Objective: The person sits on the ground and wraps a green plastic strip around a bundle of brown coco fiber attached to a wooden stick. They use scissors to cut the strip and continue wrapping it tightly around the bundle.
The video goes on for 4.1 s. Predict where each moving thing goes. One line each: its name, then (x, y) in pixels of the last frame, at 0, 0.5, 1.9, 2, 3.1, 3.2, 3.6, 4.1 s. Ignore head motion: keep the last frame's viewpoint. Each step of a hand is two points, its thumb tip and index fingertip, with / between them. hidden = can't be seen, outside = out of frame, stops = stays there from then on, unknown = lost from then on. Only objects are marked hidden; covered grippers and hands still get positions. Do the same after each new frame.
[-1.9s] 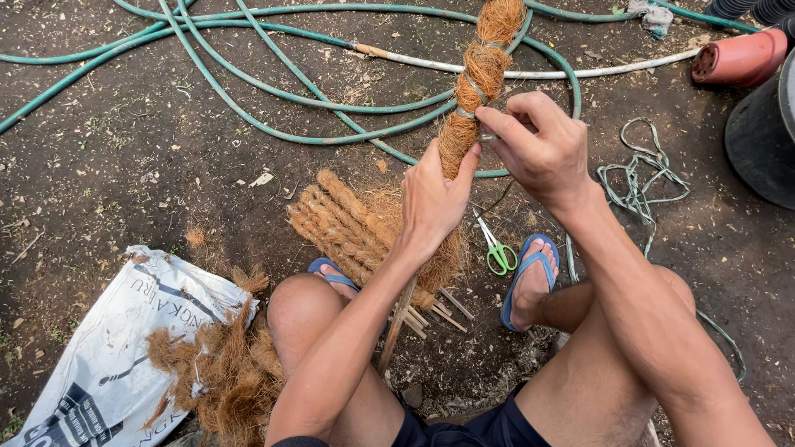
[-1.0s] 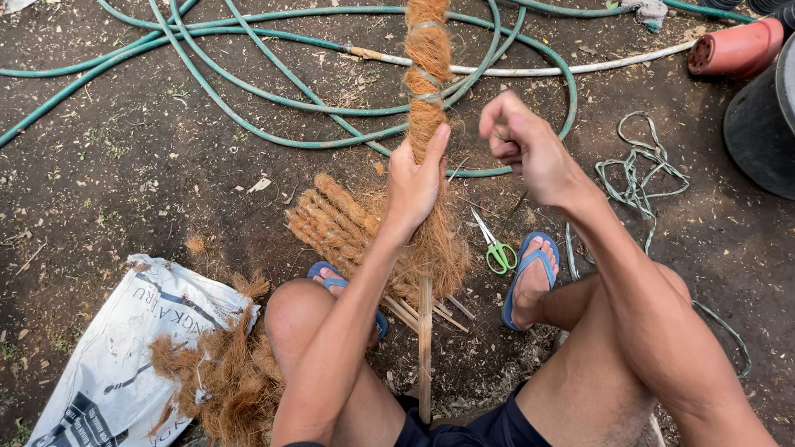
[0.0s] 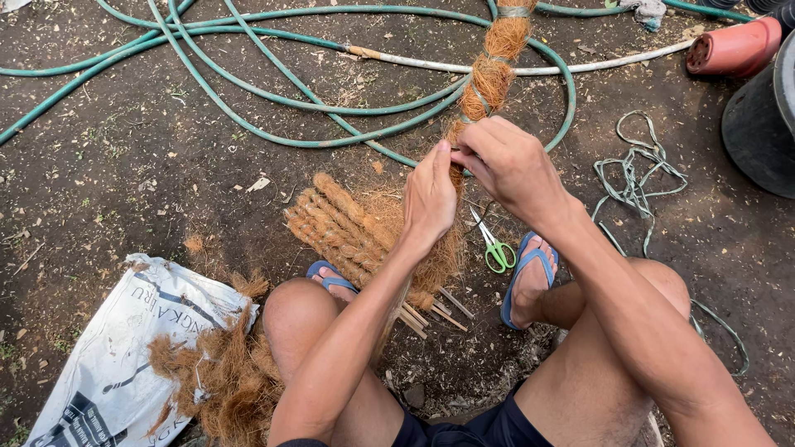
wooden stick wrapped in coco fiber: (458, 139) (446, 138) (511, 167) (519, 165) (479, 133) (481, 139) (485, 136) (400, 109)
green plastic strip: (460, 144) (470, 127) (505, 170) (511, 171) (466, 146) (461, 151) (447, 168) (430, 187)
left hand: (438, 145)/(459, 163) (424, 140)/(443, 173) (483, 179)/(498, 194) (492, 181)/(502, 194) (479, 156)/(466, 134) (483, 159)/(468, 131) (477, 166)/(468, 161) (414, 109)/(388, 86)
right hand: (456, 158)/(468, 145) (479, 136)/(479, 134) (520, 164)/(511, 157) (518, 166)/(507, 158) (506, 151)/(512, 136) (482, 165)/(486, 139) (474, 169)/(458, 152) (489, 266)/(493, 253)

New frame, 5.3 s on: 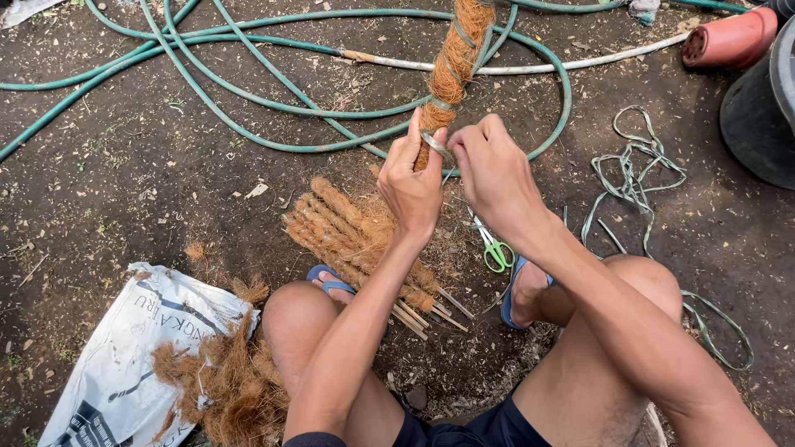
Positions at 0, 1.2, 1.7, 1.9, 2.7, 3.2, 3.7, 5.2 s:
wooden stick wrapped in coco fiber: (434, 127) (428, 141) (427, 139) (427, 142) (408, 148) (434, 143) stops
green plastic strip: (437, 147) (442, 163) (435, 164) (436, 166) (429, 152) (442, 162) (441, 155) (458, 163)
left hand: (440, 137)/(415, 104) (439, 173)/(432, 161) (430, 164)/(422, 158) (429, 164)/(420, 161) (400, 150)/(406, 145) (474, 194)/(479, 191) (430, 162)/(432, 146) (440, 164)/(433, 139)
right hand: (451, 151)/(456, 139) (450, 163)/(453, 154) (446, 164)/(445, 156) (445, 170)/(445, 159) (446, 156)/(444, 156) (456, 139)/(456, 145) (448, 150)/(447, 157) (449, 161)/(453, 154)

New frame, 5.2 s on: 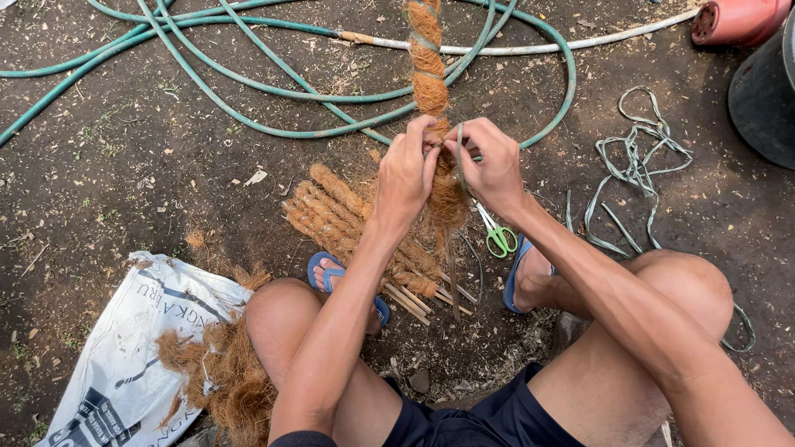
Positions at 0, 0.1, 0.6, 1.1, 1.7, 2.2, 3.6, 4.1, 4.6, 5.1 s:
green plastic strip: (457, 147) (456, 144) (448, 145) (457, 145) (450, 147) (450, 144) (466, 120) (438, 147) (446, 159) (445, 154)
left hand: (438, 147)/(430, 122) (438, 148)/(430, 124) (431, 147)/(420, 138) (444, 152)/(446, 148) (436, 147)/(431, 152) (422, 149)/(416, 154) (413, 150)/(407, 156) (418, 157)/(416, 158) (433, 157)/(434, 162) (433, 166)/(432, 165)
right hand: (448, 144)/(452, 137) (449, 141)/(452, 134) (448, 145)/(448, 139) (457, 141)/(455, 137) (456, 138)/(455, 139) (468, 130)/(463, 135) (662, 36)/(668, 27) (452, 147)/(456, 148) (455, 149)/(462, 149) (452, 150)/(459, 141)

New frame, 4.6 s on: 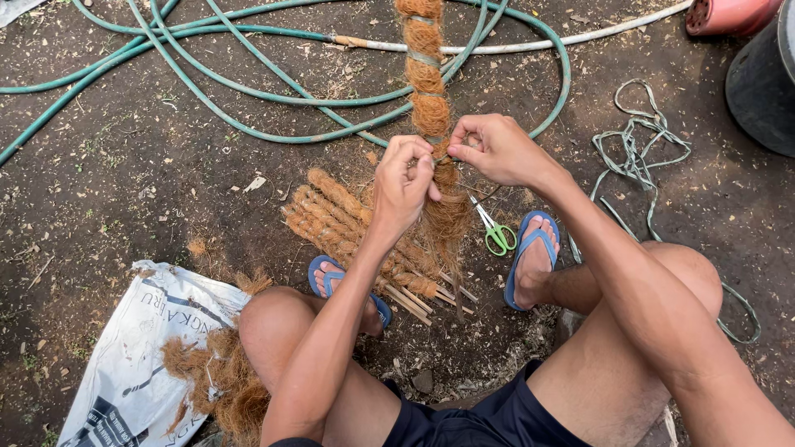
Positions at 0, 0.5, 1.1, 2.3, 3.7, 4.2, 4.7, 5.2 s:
wooden stick wrapped in coco fiber: (432, 134) (432, 137) (432, 133) (410, 136) (405, 144) (407, 143) stops
green plastic strip: (442, 159) (441, 154) (436, 153) (433, 163) (433, 164) (433, 165) (433, 160) (426, 176)
left hand: (429, 158)/(430, 163) (430, 166)/(428, 166) (427, 165)/(427, 163) (419, 146)/(414, 130) (428, 154)/(421, 145) (428, 150)/(418, 133) (430, 151)/(421, 135) (418, 151)/(390, 133)
right hand: (451, 149)/(459, 148) (448, 150)/(454, 141) (451, 153)/(441, 147) (431, 170)/(431, 161) (437, 155)/(445, 153) (437, 156)/(436, 152) (440, 165)/(439, 165) (434, 172)/(429, 173)

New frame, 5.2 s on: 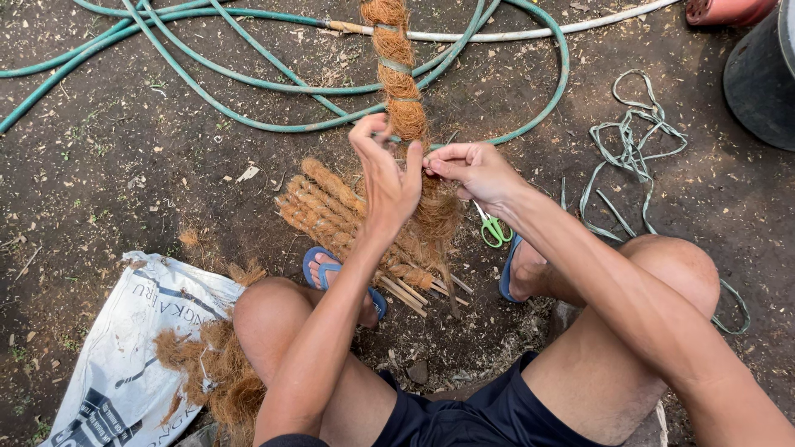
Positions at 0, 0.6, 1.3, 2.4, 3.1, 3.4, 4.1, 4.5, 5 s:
wooden stick wrapped in coco fiber: (411, 134) (425, 136) (426, 136) (423, 139) (432, 139) (431, 141) (432, 128) (452, 131) (458, 135)
green plastic strip: (425, 168) (426, 156) (424, 155) (434, 151) (437, 154) (435, 155) (427, 126) (459, 99) (470, 98)
left hand: (416, 141)/(388, 122) (425, 161)/(420, 155) (424, 157)/(424, 160) (409, 153)/(401, 154) (418, 148)/(415, 151) (414, 144)/(412, 155) (386, 135)/(453, 152) (471, 182)/(462, 179) (468, 180)/(461, 177)
right hand: (433, 164)/(428, 164) (436, 160)/(429, 155) (434, 164)/(430, 154) (455, 162)/(459, 158) (450, 159)/(451, 149) (451, 164)/(451, 150) (437, 138)/(454, 151) (449, 125)/(446, 101) (445, 122)/(452, 103)

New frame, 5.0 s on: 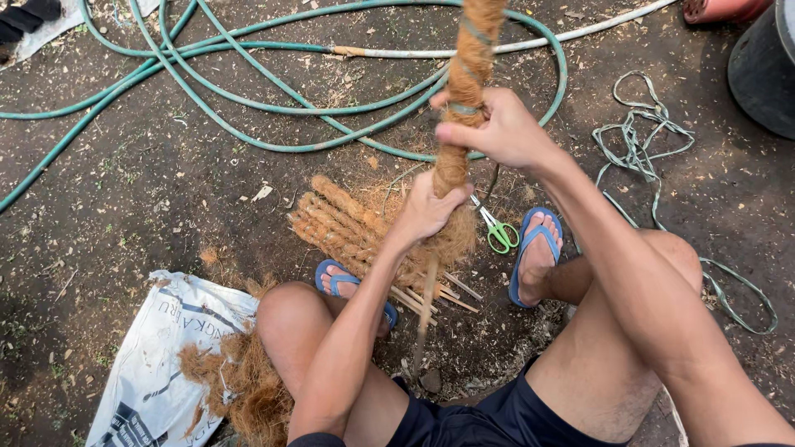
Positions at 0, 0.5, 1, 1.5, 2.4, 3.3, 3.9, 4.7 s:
wooden stick wrapped in coco fiber: (455, 147) (444, 144) (381, 148) (372, 139) (373, 142) (377, 143) (402, 124) (362, 132)
green plastic strip: (462, 112) (454, 115) (396, 133) (405, 132) (394, 160) (393, 166) (405, 129) (399, 135)
left hand: (468, 189)/(462, 186) (459, 166)/(453, 169) (403, 136)/(401, 164) (362, 126)/(385, 128) (366, 127)/(382, 138) (340, 122)/(387, 138) (390, 127)/(404, 111) (361, 119)/(379, 135)
right hand: (439, 136)/(446, 118) (431, 132)/(442, 121) (437, 188)/(429, 178) (421, 190)/(428, 185) (417, 179)/(422, 177) (399, 181)/(397, 168) (410, 153)/(414, 124) (422, 156)/(427, 161)

